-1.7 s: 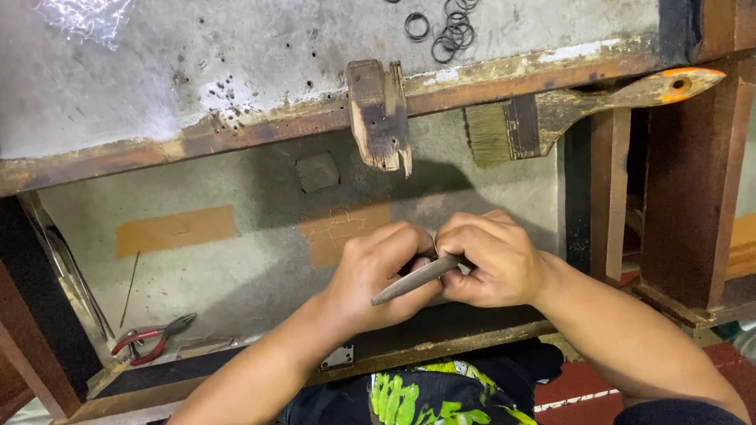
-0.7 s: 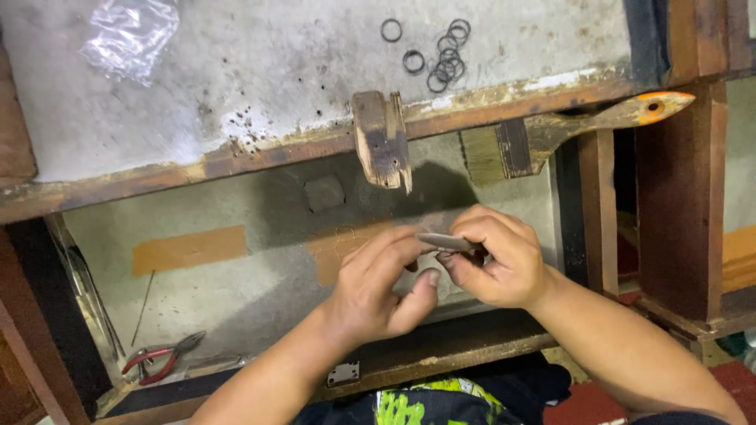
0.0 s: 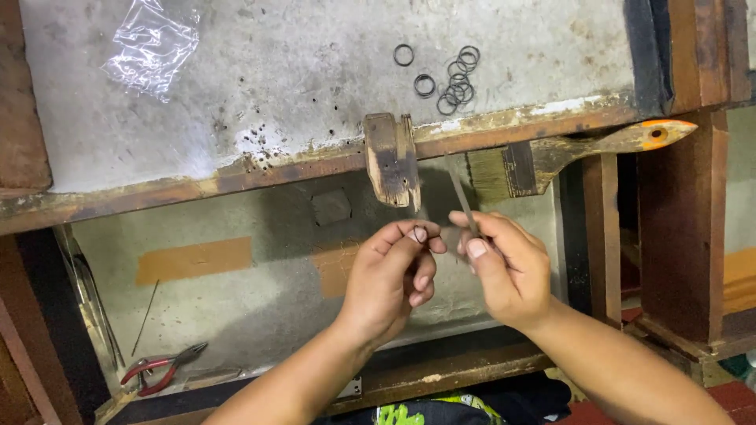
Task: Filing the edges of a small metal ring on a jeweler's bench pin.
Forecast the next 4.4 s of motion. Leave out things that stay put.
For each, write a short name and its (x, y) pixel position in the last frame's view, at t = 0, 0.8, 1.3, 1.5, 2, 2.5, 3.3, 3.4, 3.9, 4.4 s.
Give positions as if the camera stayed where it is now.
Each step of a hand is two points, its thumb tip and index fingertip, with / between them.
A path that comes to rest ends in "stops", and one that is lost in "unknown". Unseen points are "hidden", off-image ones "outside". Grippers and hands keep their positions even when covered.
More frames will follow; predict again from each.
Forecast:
metal hand file: (464, 203) (443, 227) (438, 228) (437, 227) (439, 227) (455, 238) (456, 236) (456, 234) (410, 200) (408, 200)
small dark metal ring: (419, 235) (415, 223) (414, 217) (410, 217) (424, 221) (419, 220) stops
left hand: (419, 234)/(433, 231) (410, 223)/(425, 229) (413, 217)/(428, 210) (409, 219)/(409, 226) (419, 220)/(418, 230) (415, 220)/(427, 234) (415, 219)/(413, 245) stops
right hand: (474, 236)/(454, 221) (469, 271)/(462, 237) (467, 271)/(461, 243) (468, 264)/(458, 241) (476, 269)/(465, 248) (485, 273)/(483, 249) (501, 272)/(490, 254) (502, 273)/(492, 253) (466, 236)/(449, 218) (467, 239)/(448, 219)

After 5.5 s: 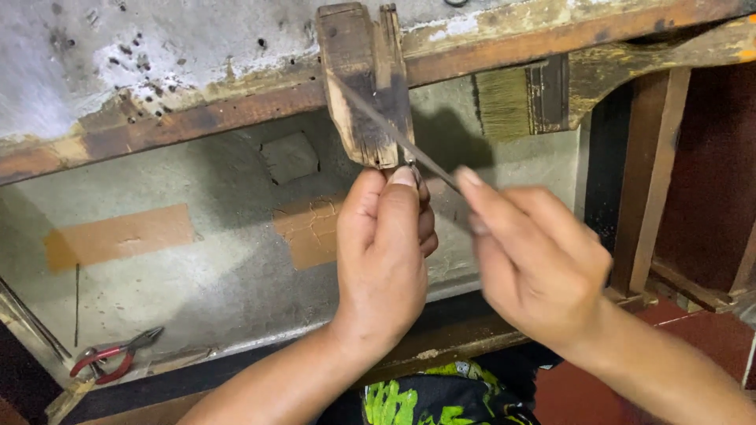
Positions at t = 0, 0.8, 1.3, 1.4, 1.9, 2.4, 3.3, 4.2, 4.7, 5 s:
metal hand file: (402, 141) (415, 159) (438, 165) (440, 182) (415, 160) (410, 153) (395, 141) (373, 115) (431, 125) (456, 184)
left hand: (410, 176)/(397, 215) (412, 179)/(408, 211) (410, 186)/(412, 203) (410, 181)/(413, 203) (408, 181)/(389, 211) (407, 184)/(400, 209) (406, 182)/(400, 212) (404, 184)/(401, 208) (407, 187)/(408, 204) (412, 191)/(416, 196)
right hand: (488, 204)/(473, 183) (496, 221)/(478, 197) (504, 229)/(497, 201) (504, 236)/(493, 207) (500, 221)/(482, 194) (496, 222)/(477, 193) (481, 213)/(471, 191) (472, 198)/(461, 173) (492, 214)/(495, 169) (503, 257)/(490, 211)

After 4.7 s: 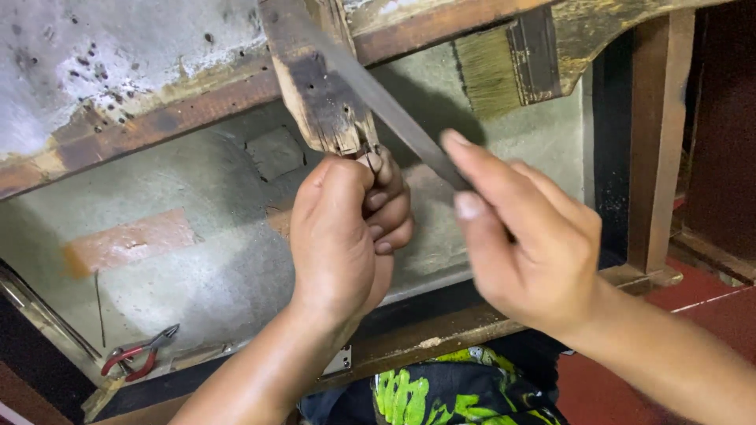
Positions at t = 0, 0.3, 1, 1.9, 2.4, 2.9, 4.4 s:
metal hand file: (387, 109) (435, 168) (361, 130) (404, 157) (403, 158) (405, 159) (392, 131)
left hand: (373, 175)/(374, 193) (379, 179)/(382, 184) (380, 171)/(374, 192) (377, 173)/(361, 201) (378, 171)/(368, 199) (376, 170)/(367, 199) (374, 176)/(361, 201)
right hand: (464, 196)/(458, 148) (488, 240)/(472, 193) (447, 199)/(424, 162) (468, 219)/(449, 183) (464, 219)/(449, 185) (468, 219)/(454, 188) (464, 207)/(450, 180)

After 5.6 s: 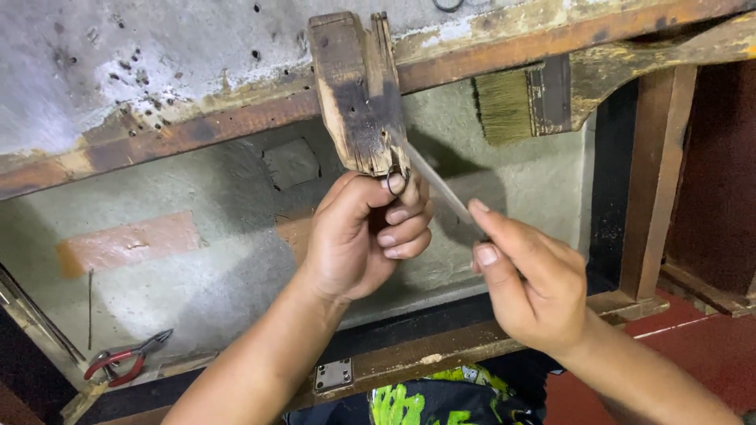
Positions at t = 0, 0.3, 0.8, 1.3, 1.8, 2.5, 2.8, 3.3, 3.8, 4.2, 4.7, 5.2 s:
metal hand file: (439, 185) (427, 192) (426, 193) (441, 197) (441, 196) (459, 203) (458, 201) (460, 202) (449, 193) (453, 194) (428, 170) (403, 151)
left hand: (399, 190)/(394, 215) (401, 190)/(382, 210) (411, 204)/(397, 203) (396, 193)/(395, 218) (398, 195)/(398, 225) (399, 200)/(396, 215) (395, 196)/(392, 214) (405, 202)/(393, 206) stops
right hand: (483, 250)/(482, 210) (473, 247)/(467, 221) (480, 247)/(463, 224) (481, 258)/(472, 218) (479, 256)/(471, 217) (504, 255)/(492, 215) (504, 253)/(492, 214) (503, 257)/(492, 218) (493, 252)/(485, 218) (491, 255)/(486, 219) (490, 228)/(472, 194) (468, 206)/(451, 180)

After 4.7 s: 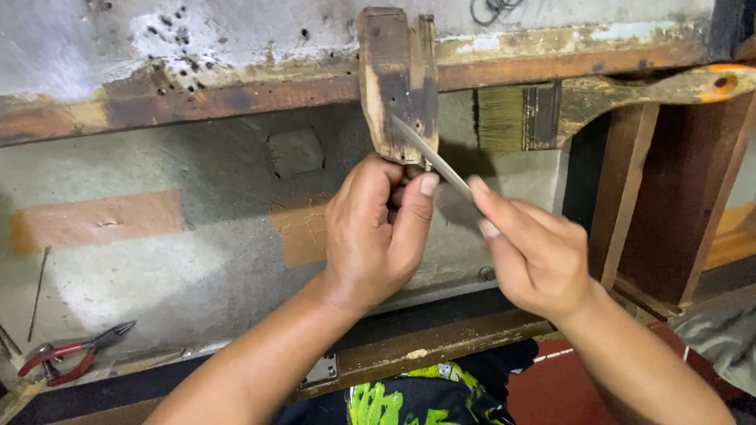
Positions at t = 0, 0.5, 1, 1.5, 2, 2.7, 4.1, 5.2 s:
metal hand file: (439, 164) (419, 144) (407, 132) (381, 111) (389, 117) (442, 168) (457, 193) (456, 205)
left hand: (426, 183)/(404, 197) (425, 185)/(401, 198) (423, 184)/(399, 197) (422, 183)/(399, 197) (423, 183)/(400, 197) (428, 183)/(403, 197) (423, 183)/(427, 190) (420, 179)/(424, 186)
right hand: (489, 222)/(481, 187) (471, 201)/(465, 173) (467, 188)/(453, 161) (457, 183)/(442, 150) (464, 189)/(449, 159) (488, 218)/(484, 192) (497, 250)/(492, 208) (490, 262)/(484, 220)

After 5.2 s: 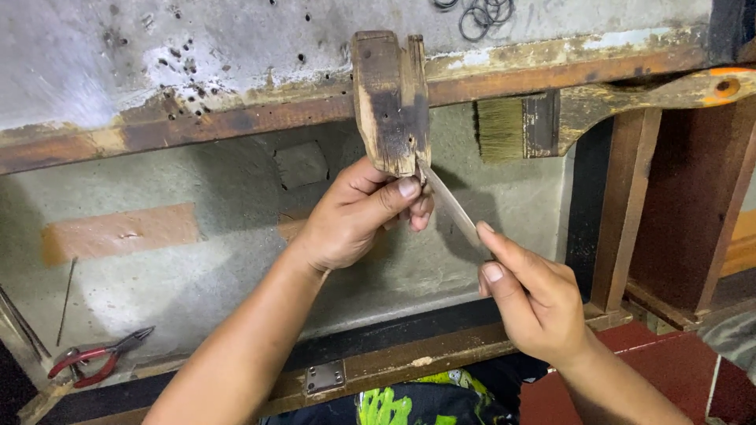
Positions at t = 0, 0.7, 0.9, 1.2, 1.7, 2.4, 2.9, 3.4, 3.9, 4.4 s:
metal hand file: (456, 213) (457, 221) (453, 208) (451, 190) (480, 185) (512, 153) (445, 116) (435, 124) (409, 155) (422, 153)
small dark metal ring: (422, 177) (423, 181) (422, 179) (426, 179) (459, 224) (467, 216) (419, 190) (426, 195) (426, 189) (427, 188)
left hand: (416, 189)/(421, 196) (417, 190)/(424, 195) (418, 189)/(423, 197) (418, 186)/(426, 193) (448, 233)/(453, 242) (457, 220)/(464, 210) (405, 194)/(411, 191) (408, 187)/(422, 187) (407, 185)/(419, 184) (408, 189)/(428, 174)
right hand: (490, 269)/(484, 228) (483, 282)/(484, 244) (483, 268)/(484, 233) (488, 253)/(490, 221) (478, 238)/(463, 210) (473, 216)/(464, 211) (421, 187)/(413, 188) (468, 191)/(445, 179) (456, 188)/(438, 187) (462, 184)/(448, 186)

